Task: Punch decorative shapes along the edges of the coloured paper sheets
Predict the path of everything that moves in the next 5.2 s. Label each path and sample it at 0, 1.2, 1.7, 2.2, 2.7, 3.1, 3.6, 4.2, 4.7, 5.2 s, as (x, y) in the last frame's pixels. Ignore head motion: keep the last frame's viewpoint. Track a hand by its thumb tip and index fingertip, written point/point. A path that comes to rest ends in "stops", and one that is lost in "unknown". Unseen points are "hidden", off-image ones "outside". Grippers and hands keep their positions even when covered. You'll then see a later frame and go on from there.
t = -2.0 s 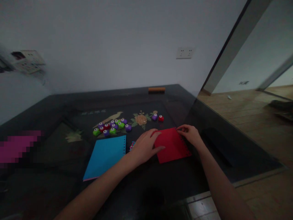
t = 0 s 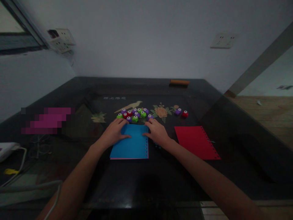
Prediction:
blue perforated paper sheet: (131, 142) (141, 126) (141, 127) (142, 130) (123, 109) (109, 105) (110, 105) (111, 105) (98, 101) (98, 100)
red craft punch: (130, 114) (130, 114) (130, 114) (130, 114) (130, 114) (130, 114) (130, 114) (130, 114) (130, 114) (138, 114)
left hand: (129, 135)/(129, 125) (133, 131)/(133, 130) (134, 134)/(133, 126) (136, 138)/(136, 127) (124, 121)/(120, 123) (117, 115)/(111, 118) (118, 117)/(113, 121) (119, 117)/(114, 120) (109, 112)/(105, 115) (110, 112)/(107, 117)
right hand: (144, 135)/(145, 127) (155, 114)/(158, 115) (155, 115)/(157, 116) (155, 116)/(157, 116) (160, 107)/(158, 112) (152, 113)/(153, 118) (144, 112)/(144, 116) (149, 120)/(151, 116) (145, 116)/(146, 113) (130, 112)/(127, 111)

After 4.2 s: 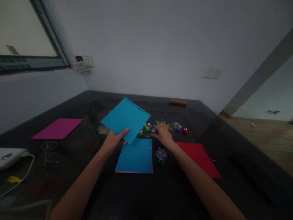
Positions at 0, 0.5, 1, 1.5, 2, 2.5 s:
blue perforated paper sheet: (126, 119) (117, 115) (117, 114) (122, 117) (135, 124) (147, 139)
red craft punch: hidden (136, 126) (145, 128) (155, 130) (165, 131) (177, 145)
left hand: (130, 130)/(125, 132) (122, 125)/(117, 127) (123, 125)/(119, 129) (127, 127)/(122, 130) (139, 136)/(134, 141) (152, 151)/(148, 164)
right hand: (153, 135)/(154, 131) (150, 131)/(150, 127) (136, 126)/(133, 125) (136, 126)/(135, 124) (160, 136)/(158, 128) (174, 149)/(171, 141)

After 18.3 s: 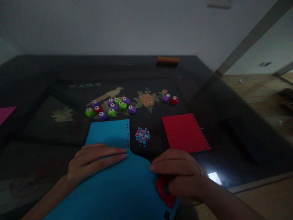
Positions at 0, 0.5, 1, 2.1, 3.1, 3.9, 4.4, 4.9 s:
blue perforated paper sheet: hidden (115, 188) hidden (111, 119) (112, 120) (116, 136) (114, 132) (114, 142)
red craft punch: (166, 189) (167, 176) (161, 128) (160, 104) (169, 101) stops
right hand: (172, 192)/(166, 194) (169, 192)/(169, 178) (163, 135)/(160, 122) (157, 106)/(159, 103) (166, 105)/(165, 98) (156, 130)/(157, 132) (157, 131)/(157, 134) (154, 137)/(155, 139)

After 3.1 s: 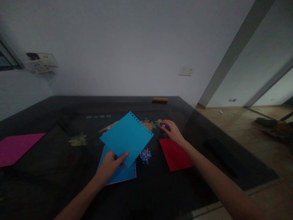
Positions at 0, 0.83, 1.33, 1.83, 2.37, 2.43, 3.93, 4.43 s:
blue perforated paper sheet: (127, 138) (129, 149) (128, 146) (130, 151) (125, 166) stops
left hand: (129, 152)/(124, 163) (129, 157)/(123, 153) (128, 155)/(122, 149) (113, 141)/(111, 136) (139, 164)/(140, 168) (138, 164)/(139, 167) (139, 170)/(140, 173) (139, 168)/(140, 172)
right hand: (161, 129)/(160, 125) (156, 143)/(156, 146) (156, 144)/(156, 147) (155, 148)/(155, 151) (144, 160)/(146, 164) (144, 161)/(145, 164) (140, 168)/(144, 168) (141, 166)/(145, 167)

